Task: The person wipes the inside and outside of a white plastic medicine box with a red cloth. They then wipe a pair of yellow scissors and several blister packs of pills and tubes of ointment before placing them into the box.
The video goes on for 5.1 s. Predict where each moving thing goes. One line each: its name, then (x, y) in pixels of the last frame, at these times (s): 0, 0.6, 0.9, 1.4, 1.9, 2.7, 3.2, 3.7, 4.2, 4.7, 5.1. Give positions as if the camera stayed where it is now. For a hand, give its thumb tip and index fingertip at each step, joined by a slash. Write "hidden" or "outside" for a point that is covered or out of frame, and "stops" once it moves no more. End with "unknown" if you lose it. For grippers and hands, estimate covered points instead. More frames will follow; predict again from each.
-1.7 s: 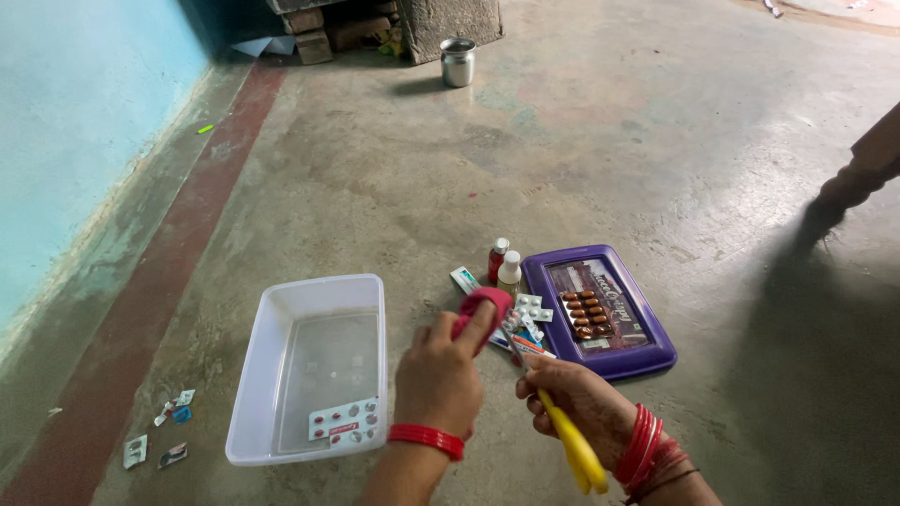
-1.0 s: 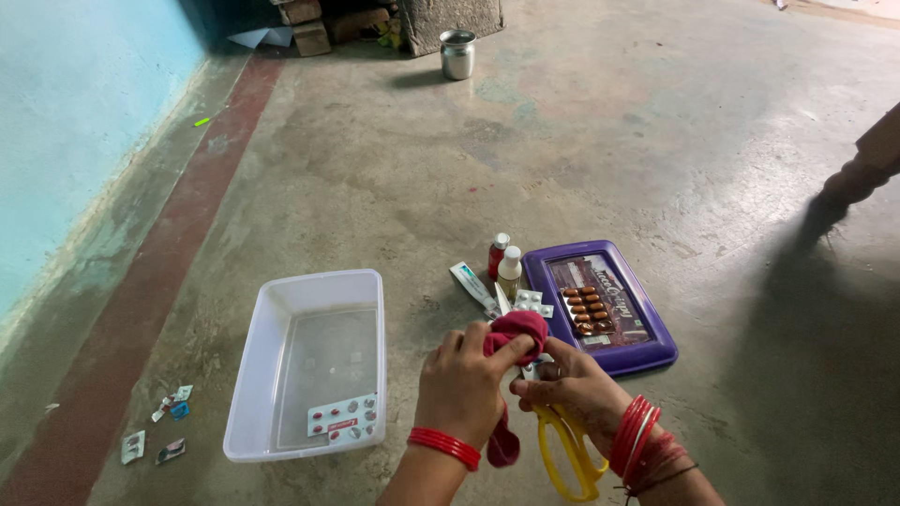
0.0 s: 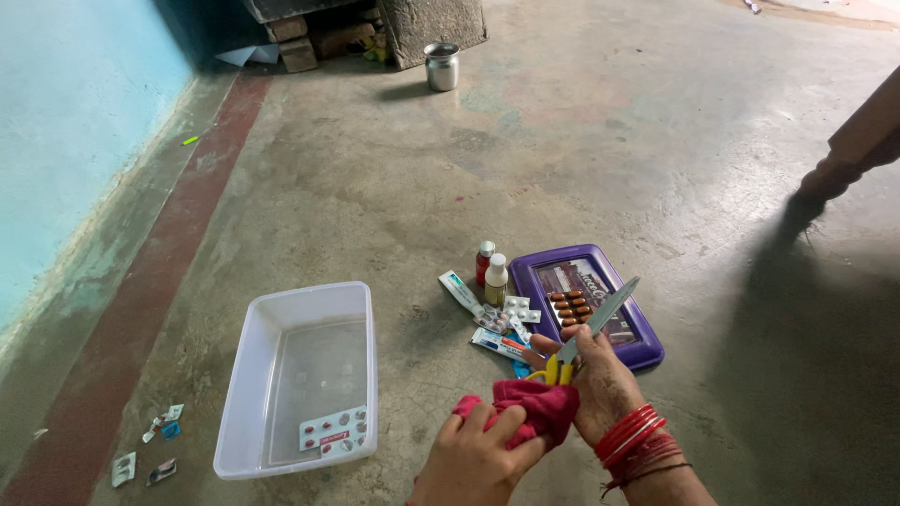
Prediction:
yellow-handled scissors: (565, 360) (563, 356) (561, 344) (533, 386) (520, 416) (518, 417) (520, 382) (328, 347) (311, 378) (313, 387) (313, 387)
red cloth: (532, 409) (513, 405) (533, 338) (524, 319) (461, 320) (472, 345) (408, 370) stops
white and green ointment tube: (461, 294) (461, 294) (461, 294) (461, 294) (461, 294) (461, 294) (461, 294) (461, 294) (461, 294) (452, 280) (438, 276)
left hand: (525, 454)/(551, 429) (494, 447)/(517, 424) (516, 396)/(534, 362) (510, 354)/(523, 322) (447, 347)/(468, 317) (459, 389)/(491, 337) (481, 369)/(474, 361) (315, 359)/(321, 353) (295, 388)/(296, 383) (463, 305)/(467, 288) (461, 302)/(462, 296)
right hand: (588, 329)/(568, 333) (582, 329)/(563, 330) (570, 321)/(537, 325) (555, 311)/(502, 348) (492, 410)/(484, 376) (508, 403)/(484, 364) (519, 373)/(510, 343) (468, 366)/(467, 348) (484, 373)/(478, 366) (509, 371)/(504, 367) (522, 361)/(513, 359)

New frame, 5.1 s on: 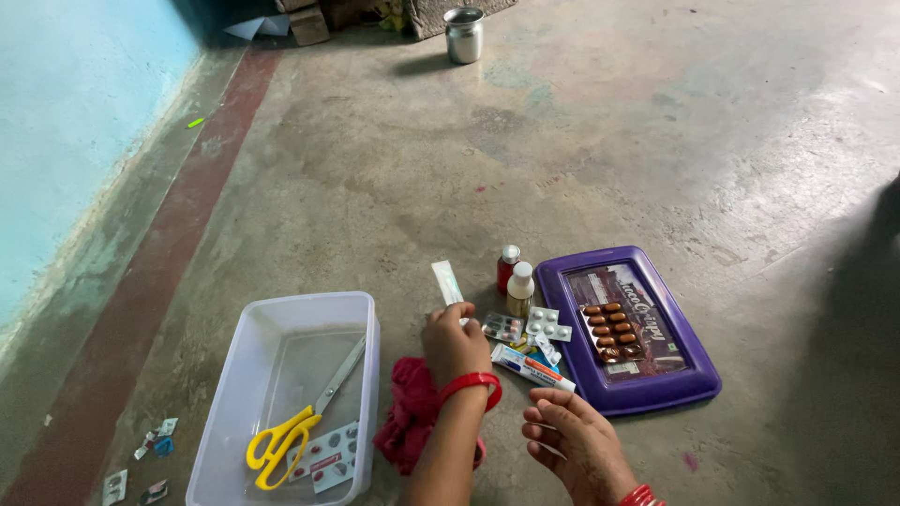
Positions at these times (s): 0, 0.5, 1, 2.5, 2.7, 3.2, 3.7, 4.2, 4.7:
red cloth: (412, 412) (414, 398) (497, 410) (507, 446) (491, 452) (445, 425) (507, 434) (454, 444) (472, 432)
white and green ointment tube: (450, 288) (535, 382) (541, 411) (545, 405) (535, 420) (532, 388) (546, 436) (534, 402) (528, 417)
left hand: (475, 323)/(476, 315) (484, 392)/(480, 369) (493, 466)/(524, 418) (523, 486)/(525, 429) (501, 469)/(501, 418) (458, 445)/(448, 392) (507, 489)/(525, 439) (454, 458)/(458, 393) (470, 461)/(482, 398)
right hand: (545, 399)/(535, 392) (537, 405)/(527, 385) (543, 411)/(518, 394) (551, 402)/(518, 388) (534, 412)/(507, 402) (524, 438)/(515, 396) (542, 426)/(509, 423) (560, 398)/(523, 413) (544, 406)/(520, 422)

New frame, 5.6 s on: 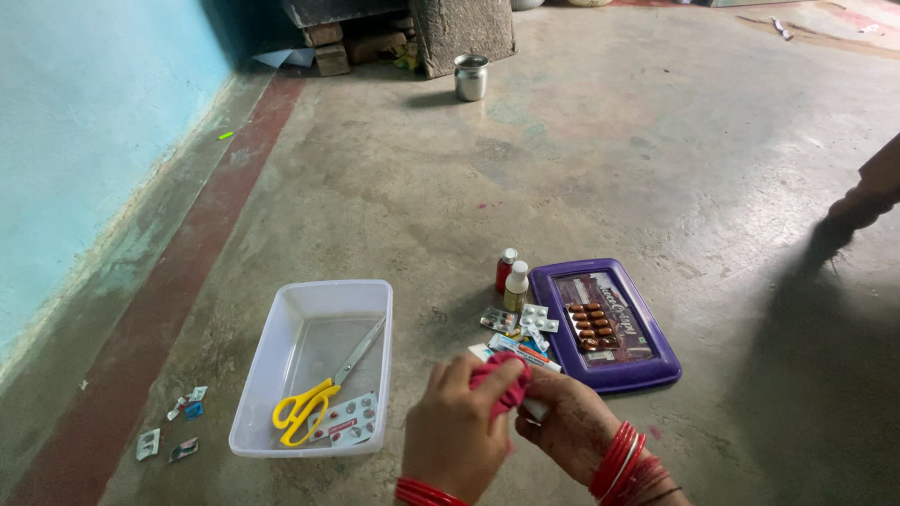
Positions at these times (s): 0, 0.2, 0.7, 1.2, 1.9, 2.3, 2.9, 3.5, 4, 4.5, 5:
red cloth: (503, 379) (466, 360) (461, 366) (481, 366) (470, 365) (473, 365) (469, 364) (484, 373) (472, 368) (481, 379) (467, 374)
white and green ointment tube: (526, 398) (506, 374) (514, 389) (525, 381) (524, 370) (520, 379) (513, 383) (521, 383) (520, 368) (516, 384) (511, 388)
left hand: (493, 407)/(509, 350) (469, 389)/(482, 345) (463, 392)/(475, 341) (478, 401)/(496, 356) (470, 400)/(485, 345) (475, 398)/(483, 340) (476, 398)/(483, 345) (489, 407)/(500, 353) (477, 403)/(477, 351) (484, 408)/(492, 357) (475, 402)/(478, 353)
right hand: (523, 376)/(505, 363) (519, 387)/(500, 354) (540, 362)/(504, 372) (544, 354)/(513, 365) (535, 373)/(516, 351) (530, 391)/(507, 351) (538, 404)/(499, 354) (538, 397)/(503, 354) (542, 390)/(514, 352) (536, 395)/(509, 361) (527, 389)/(497, 365)

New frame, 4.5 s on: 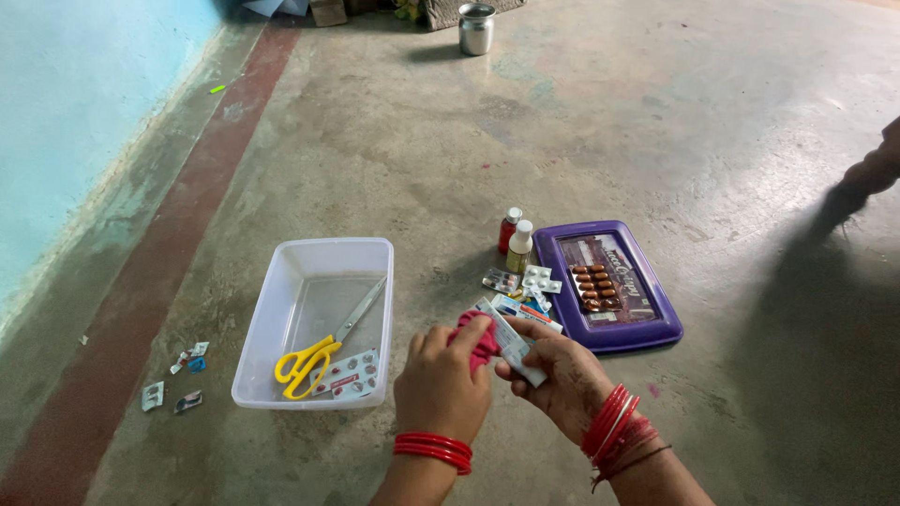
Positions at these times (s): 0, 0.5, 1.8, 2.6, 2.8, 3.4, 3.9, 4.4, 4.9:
red cloth: (477, 339) (463, 333) (498, 340) (490, 346) (455, 338) (488, 339) (501, 344) (512, 346) (511, 342)
white and green ointment tube: (512, 344) (507, 348) (519, 346) (521, 341) (506, 349) (523, 353) (537, 357) (530, 341) (525, 332)
left hand: (480, 367)/(488, 317) (471, 360)/(475, 313) (502, 376)/(516, 332) (490, 374)/(508, 337) (463, 363)/(478, 318) (484, 374)/(497, 322) (507, 378)/(516, 328) (505, 376)/(521, 331) (512, 383)/(527, 340)
right hand: (532, 355)/(505, 323) (522, 349)/(493, 326) (537, 336)/(499, 326) (553, 295)/(503, 328) (537, 306)/(499, 335) (524, 347)/(502, 323) (537, 339)/(508, 316) (536, 328)/(515, 318) (553, 302)/(517, 318)

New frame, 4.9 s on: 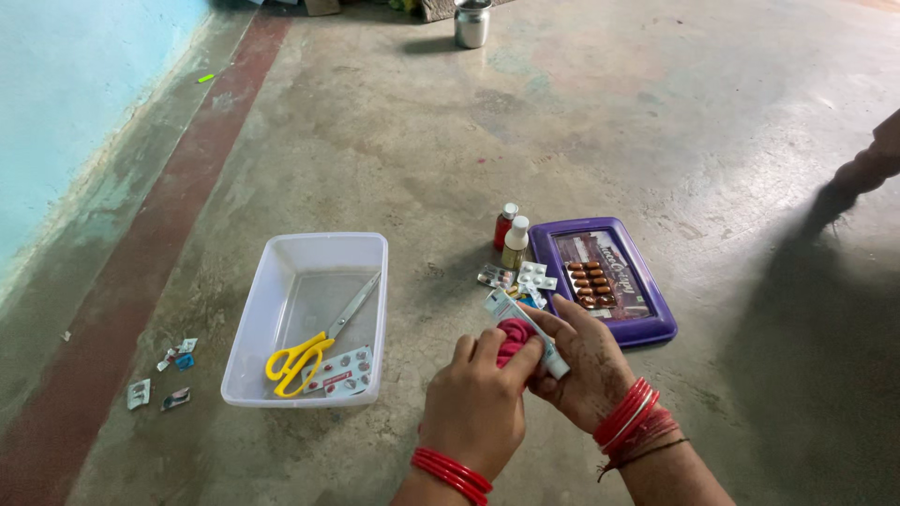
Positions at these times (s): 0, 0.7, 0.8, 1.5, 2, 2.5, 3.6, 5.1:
red cloth: (513, 342) (460, 322) (451, 325) (495, 347) (460, 406) (460, 406) (471, 306) (446, 326)
white and green ointment tube: (529, 332) (519, 334) (516, 338) (513, 334) (455, 325) (344, 331) stops
white, orange and blue ointment tube: (524, 309) (524, 309) (524, 309) (524, 309) (524, 309) (524, 309) (503, 344) (513, 351)
left hand: (514, 383)/(529, 340) (465, 356)/(475, 307) (459, 355)/(469, 305) (492, 378)/(512, 334) (444, 322)/(446, 315) (333, 325)/(334, 313) (487, 314)/(481, 301) (455, 324)/(453, 301)
right hand: (556, 301)/(519, 318) (531, 321)/(507, 317) (526, 330)/(509, 315) (533, 339)/(509, 312) (474, 351)/(466, 312) (506, 341)/(507, 322) (522, 320)/(511, 334) (514, 320)/(492, 323)

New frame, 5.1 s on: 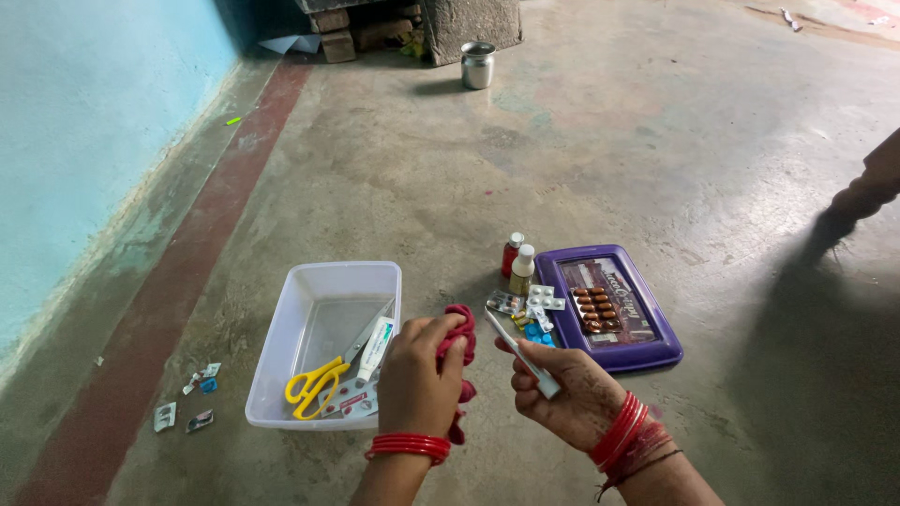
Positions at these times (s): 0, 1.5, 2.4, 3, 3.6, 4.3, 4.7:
red cloth: (458, 344) (467, 331) (510, 347) (471, 349) (468, 340) (512, 349) (483, 333)
white, orange and blue ointment tube: (523, 354) (508, 358) (523, 358) (502, 353) (501, 353) (513, 346) (507, 359)
left hand: (466, 342)/(464, 321) (483, 342)/(484, 322) (511, 369)/(517, 344) (475, 351)/(479, 330) (478, 355)/(483, 330) (515, 373)/(524, 343) (490, 358)/(495, 336)
right hand: (523, 338)/(502, 341) (525, 332)/(502, 343) (531, 360)/(501, 331) (511, 376)/(481, 327) (523, 352)/(490, 326) (534, 343)/(501, 327) (512, 372)/(487, 334)

